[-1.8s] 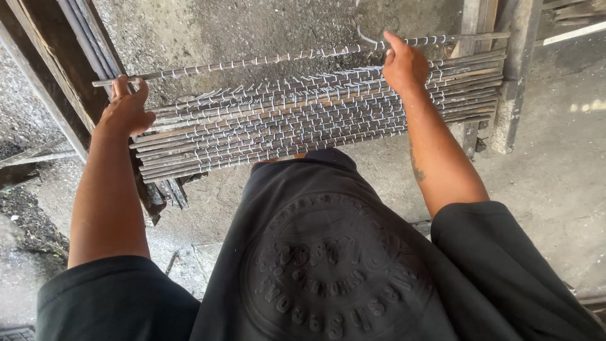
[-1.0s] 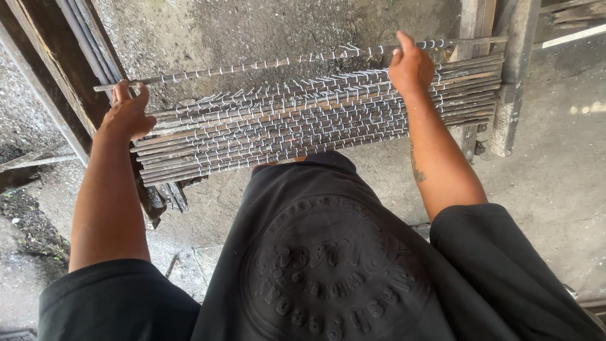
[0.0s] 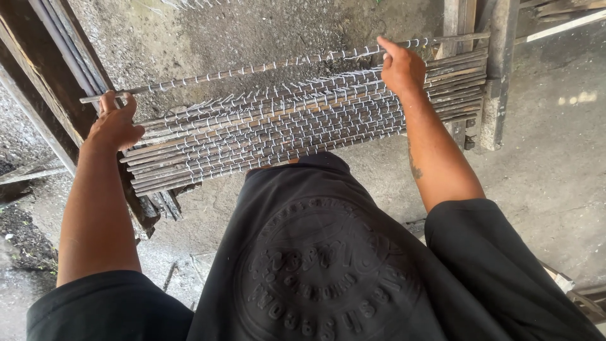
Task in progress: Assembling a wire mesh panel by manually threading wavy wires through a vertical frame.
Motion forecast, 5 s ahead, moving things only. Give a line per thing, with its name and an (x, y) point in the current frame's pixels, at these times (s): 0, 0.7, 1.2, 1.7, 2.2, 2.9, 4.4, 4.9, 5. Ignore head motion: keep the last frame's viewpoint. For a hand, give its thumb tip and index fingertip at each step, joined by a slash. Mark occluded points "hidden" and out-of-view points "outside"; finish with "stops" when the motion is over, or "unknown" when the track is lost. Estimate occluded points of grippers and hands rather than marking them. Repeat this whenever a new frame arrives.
thin rod draped with white strands: (287, 63) (285, 64) (282, 63) (281, 64) (282, 63) (292, 82) stops
left hand: (132, 133)/(132, 96) (132, 134)/(133, 98) (131, 134)/(133, 98) (132, 133)/(132, 97) (133, 132)/(134, 98) (155, 156)/(150, 146) (253, 214)/(228, 203) (160, 155)/(155, 141) (108, 78)/(91, 46)
right hand: (388, 57)/(382, 37) (405, 54)/(402, 33) (412, 50)/(409, 33) (425, 50)/(426, 26) (432, 58)/(429, 29) (417, 145)/(424, 144) (421, 106)/(429, 98) (345, 190)/(343, 186) (342, 198)/(340, 194)

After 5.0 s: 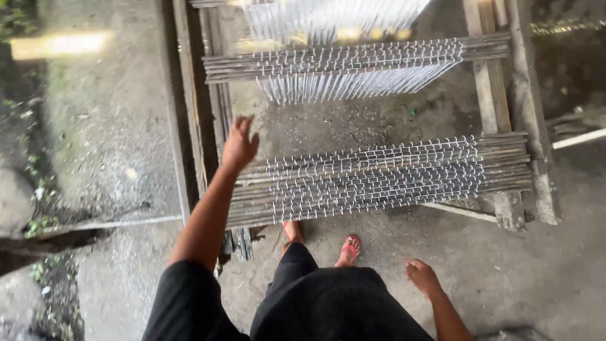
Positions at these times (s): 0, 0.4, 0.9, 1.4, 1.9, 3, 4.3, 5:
thin rod draped with white strands: hidden (351, 68) (351, 108) (364, 136) (366, 134) (359, 140) stops
left hand: (256, 136)/(254, 116) (230, 96)/(238, 74) (242, 121)/(245, 116) (244, 147)/(247, 145) (238, 166)/(245, 148) (238, 174)/(245, 149) (234, 180)/(246, 151) (234, 179)/(246, 151)
right hand: (410, 264)/(405, 263) (403, 292)/(401, 293) (401, 280)/(402, 279) (388, 241)/(386, 236) (360, 172)/(356, 160) (271, 166)/(264, 146) (285, 159)/(279, 143) (308, 155)/(308, 141)

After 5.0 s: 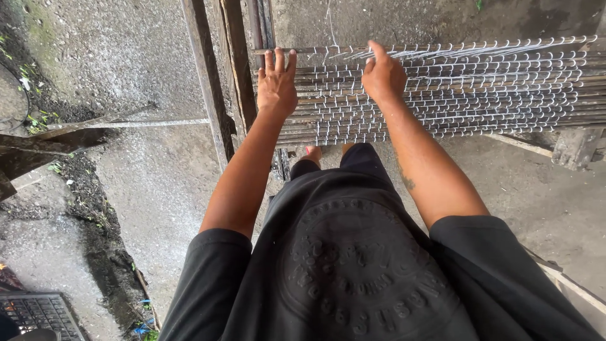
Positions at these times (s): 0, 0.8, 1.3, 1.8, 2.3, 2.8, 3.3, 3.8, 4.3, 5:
left hand: (277, 89)/(293, 50) (279, 90)/(294, 49) (278, 89)/(294, 49) (280, 88)/(293, 49) (279, 88)/(294, 49) (281, 92)/(300, 51) (290, 94)/(305, 56) (295, 95)/(307, 57) (295, 89)/(307, 52) (298, 85)/(306, 50)
right hand: (369, 61)/(372, 39) (389, 64)/(391, 39) (411, 59)/(417, 36) (404, 63)/(402, 39) (425, 60)/(431, 36) (438, 60)/(439, 37) (450, 63)/(448, 40) (473, 58)/(477, 39) (482, 63)/(487, 39) (472, 64)/(472, 41)

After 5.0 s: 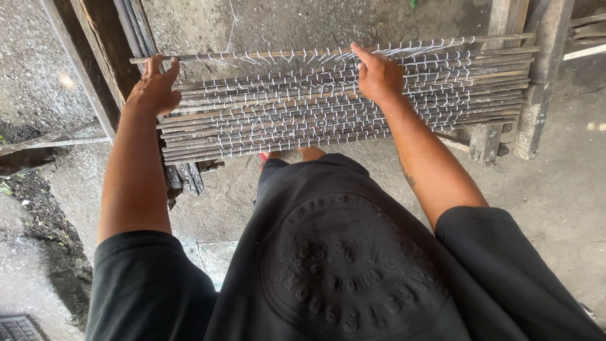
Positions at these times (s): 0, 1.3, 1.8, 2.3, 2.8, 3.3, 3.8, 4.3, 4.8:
thin rod draped with white strands: hidden hidden hidden hidden hidden hidden outside outside (316, 2)
left hand: (171, 97)/(177, 61) (168, 97)/(179, 63) (171, 95)/(179, 63) (172, 95)/(180, 63) (170, 90)/(175, 64) (156, 48)/(151, 16) outside outside (144, 21)/(144, 15)
right hand: (362, 64)/(357, 42) (408, 61)/(411, 36) (429, 59)/(434, 34) (456, 59)/(465, 31) (470, 62)/(475, 35) (478, 130)/(485, 120) (391, 236)/(395, 233) (372, 223)/(376, 218) (357, 182)/(360, 173)

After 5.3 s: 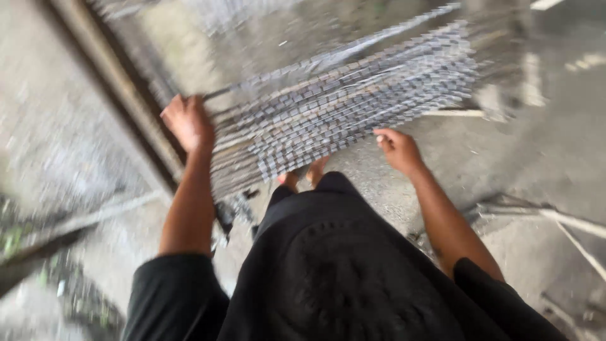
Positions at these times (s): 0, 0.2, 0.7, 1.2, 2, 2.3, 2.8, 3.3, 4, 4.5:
thin rod draped with white strands: (341, 53) (341, 49) (330, 52) (330, 52) (327, 54) (331, 53) (329, 52) (329, 52) stops
left hand: (197, 103)/(201, 103) (204, 120)/(210, 99) (230, 118)/(224, 89) (227, 125)/(230, 87) (212, 123)/(219, 88) (213, 123)/(219, 91) (203, 130)/(205, 100) stops
right hand: (380, 139)/(372, 131) (323, 125)/(314, 117) (254, 101)/(243, 77) (252, 99)/(239, 80) (252, 98)/(242, 77) (268, 87)/(265, 71) (257, 94)/(244, 77) (263, 89)/(252, 71) (284, 79)/(283, 62) (281, 85)/(270, 67)

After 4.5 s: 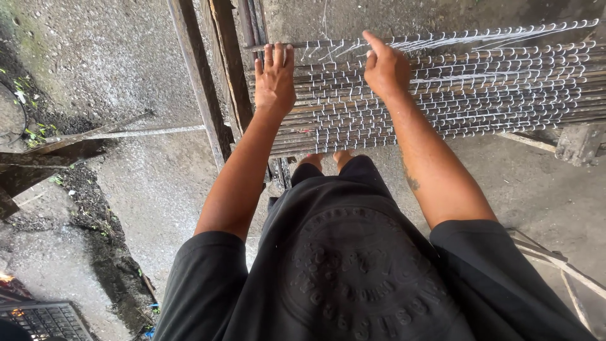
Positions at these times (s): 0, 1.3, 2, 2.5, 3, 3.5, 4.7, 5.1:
thin rod draped with white strands: (451, 36) (450, 38) (454, 37) (457, 35) (458, 35) (466, 38) stops
left hand: (277, 84)/(289, 46) (275, 85)/(290, 45) (276, 85)/(290, 44) (276, 86)/(293, 45) (279, 83)/(294, 45) (290, 86)/(304, 46) (298, 85)/(309, 47) (301, 85)/(310, 47)
right hand: (371, 57)/(368, 32) (413, 53)/(412, 28) (437, 53)/(436, 28) (455, 48)/(457, 24) (476, 47)/(478, 25) (462, 54)/(456, 32) (487, 52)/(485, 28) (500, 49)/(501, 28)

